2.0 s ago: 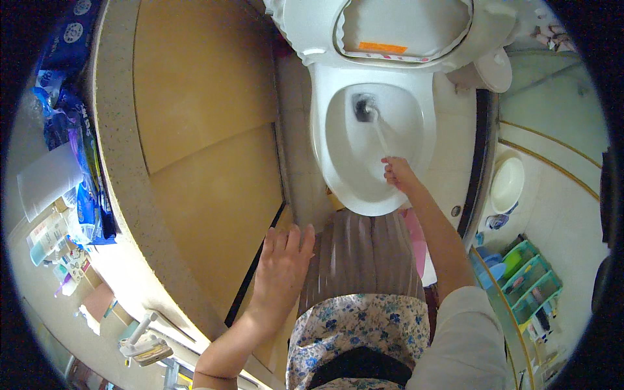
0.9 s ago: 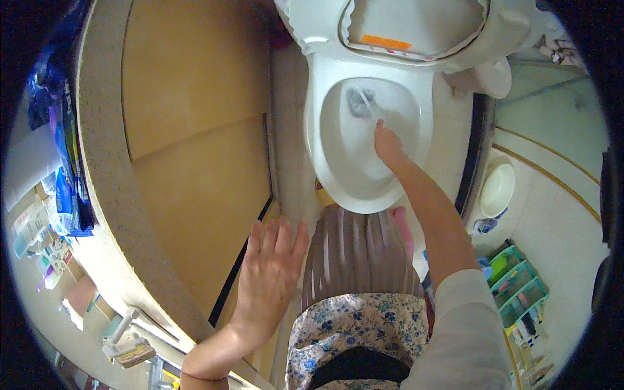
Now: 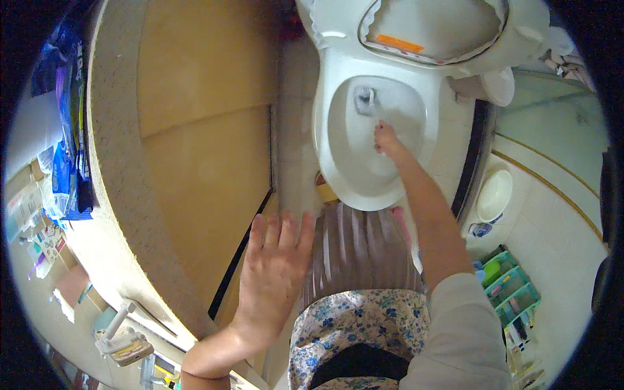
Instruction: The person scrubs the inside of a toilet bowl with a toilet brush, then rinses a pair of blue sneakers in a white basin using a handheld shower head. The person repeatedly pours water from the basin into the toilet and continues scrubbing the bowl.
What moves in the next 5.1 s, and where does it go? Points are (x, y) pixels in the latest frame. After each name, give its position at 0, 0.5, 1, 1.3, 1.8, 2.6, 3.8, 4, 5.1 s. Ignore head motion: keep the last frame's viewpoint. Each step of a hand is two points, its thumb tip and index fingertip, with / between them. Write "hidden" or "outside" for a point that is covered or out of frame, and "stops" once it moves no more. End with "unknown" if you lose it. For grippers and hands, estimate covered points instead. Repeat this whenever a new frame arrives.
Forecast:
white toilet brush with dark bristles: (372, 109) (383, 116) (381, 124) (371, 145) (417, 126) (421, 118) (388, 190) (414, 141) (362, 145)
left hand: (297, 250)/(306, 218) (294, 251)/(305, 217) (295, 249)/(306, 212) (295, 251)/(307, 216) (303, 250)/(317, 215) (333, 255)/(339, 218) (338, 259)/(345, 222) (329, 256)/(338, 221) (306, 252)/(312, 217)
right hand: (377, 124)/(376, 123) (399, 147)/(398, 131) (388, 160)/(391, 142) (382, 188)/(385, 164) (430, 171)/(431, 148) (420, 136)/(416, 143) (407, 226)/(407, 204) (418, 184)/(420, 165) (367, 219)/(376, 192)

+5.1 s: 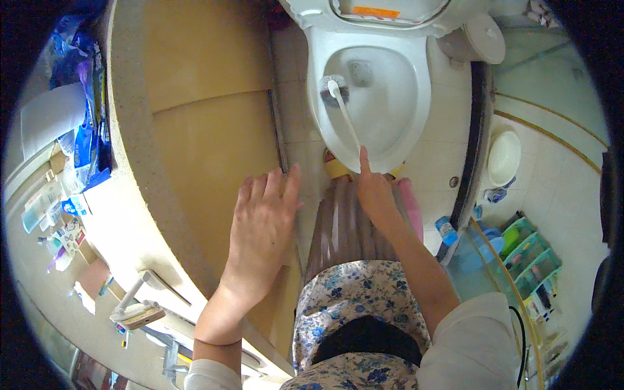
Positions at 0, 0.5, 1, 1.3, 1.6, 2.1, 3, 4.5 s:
white toilet brush with dark bristles: (346, 115) (340, 91) (356, 117) (373, 87) (376, 81) (334, 93) (381, 156) (378, 68)
left hand: (294, 205)/(292, 170) (295, 205)/(297, 168) (300, 209)/(300, 172) (302, 208)/(305, 170) (295, 210)/(297, 173) (297, 212)/(299, 173) (270, 210)/(269, 181) (258, 211)/(261, 183)
right hand: (363, 184)/(366, 155) (347, 116)/(341, 112) (371, 152)/(371, 135) (370, 109)/(371, 109) (384, 96)/(385, 102) (337, 121)/(336, 115) (420, 182)/(404, 163) (404, 82)/(394, 69)

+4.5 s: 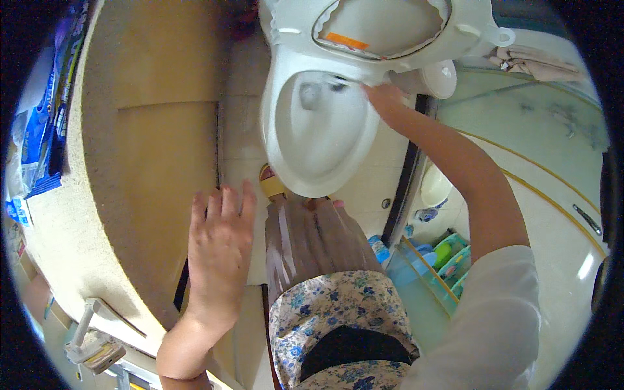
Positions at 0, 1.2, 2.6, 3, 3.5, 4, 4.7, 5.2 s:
white toilet brush with dark bristles: (351, 84) (336, 111) (304, 89) (311, 102) (320, 127) (327, 118) (346, 86) (351, 83)
left hand: (238, 220)/(243, 186) (269, 215)/(272, 175) (274, 218)/(279, 182) (286, 218)/(290, 180) (288, 235)/(296, 190) (282, 230)/(291, 186) (274, 222)/(283, 179) (273, 224)/(281, 180)
right hand: (374, 100)/(365, 87) (367, 117)/(364, 115) (317, 115)/(321, 108) (285, 111)/(282, 104) (328, 152)/(336, 153) (322, 137)/(323, 144) (355, 85)/(356, 84) (364, 92)/(355, 95)

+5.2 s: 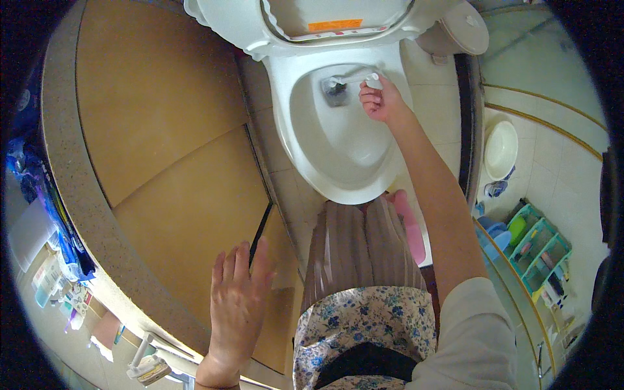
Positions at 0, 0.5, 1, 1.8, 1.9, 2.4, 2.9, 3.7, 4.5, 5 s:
white handheld shower head: hidden hidden hidden (450, 76) (450, 76) (450, 76) (457, 70) (485, 150) (487, 171) (489, 164)
blue-purple sneaker: hidden hidden hidden (477, 163) (477, 163) (477, 163) (494, 173) (493, 145) stops
left hand: (266, 277)/(261, 242) (267, 272)/(262, 242) (257, 264)/(254, 241) (488, 175)/(490, 166) (480, 167)/(480, 158) (432, 74)/(429, 65) (450, 70)/(437, 53) (477, 151)/(471, 140) (483, 174)/(477, 163) (484, 168)/(477, 158)
right hand: (375, 77)/(364, 84) (403, 112)/(397, 122) (445, 186)/(446, 190) (478, 226)/(478, 225) (477, 222)/(477, 221) (473, 192)/(469, 193) (488, 185)/(489, 189) (464, 156)/(458, 153) (481, 158)/(483, 151) (475, 152)/(475, 145)

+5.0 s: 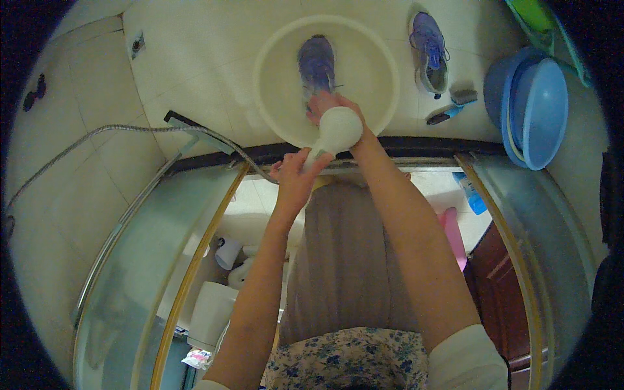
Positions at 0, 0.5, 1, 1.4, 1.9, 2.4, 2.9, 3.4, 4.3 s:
white handheld shower head: (334, 136) (351, 118) (339, 106) (350, 114) (335, 104) (345, 107) (328, 138) (349, 136) (369, 141)
blue-purple sneaker: (429, 53) (429, 53) (429, 53) (429, 53) (429, 53) (429, 53) (424, 65) (354, 78) (371, 80)
left hand: (331, 166)/(321, 155) (345, 143)/(331, 117) (335, 131)/(323, 105) (335, 143)/(333, 110) (323, 134)/(323, 99) (342, 135)/(340, 104) (320, 162)/(318, 127) (338, 162)/(341, 125) (352, 168)/(362, 131)
right hand: (336, 91)/(322, 92) (367, 90)/(346, 88) (341, 103)/(329, 109) (366, 90)/(351, 91) (330, 111)/(319, 119) (402, 91)/(413, 80) (416, 107)/(425, 99) (346, 136)/(347, 121) (382, 111)/(366, 102)

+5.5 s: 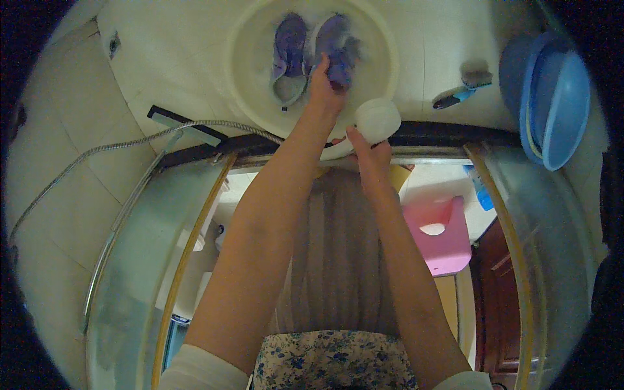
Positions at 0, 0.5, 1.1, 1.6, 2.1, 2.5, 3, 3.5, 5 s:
white handheld shower head: (369, 128) (378, 104) (377, 121) (371, 144) (388, 139) (370, 135) (365, 143) (354, 146) (364, 152)
blue-purple sneaker: (334, 51) (332, 58) (349, 73) (335, 87) (348, 100) (327, 44) (333, 53) (335, 54) (330, 56)
left hand: (323, 54)/(334, 52) (312, 61)/(331, 57) (334, 69)/(347, 68) (312, 67)/(331, 70) (336, 83)/(352, 84) (341, 80)/(338, 69) (328, 106)/(331, 98) (324, 107)/(327, 102) (286, 72)/(287, 51)
right hand: (349, 131)/(357, 126) (356, 107)/(365, 104) (352, 126)/(365, 118) (345, 148)/(358, 141) (364, 140)/(378, 135) (350, 133)/(363, 131) (344, 141)/(355, 140) (337, 141)/(347, 144) (342, 146)/(358, 143)

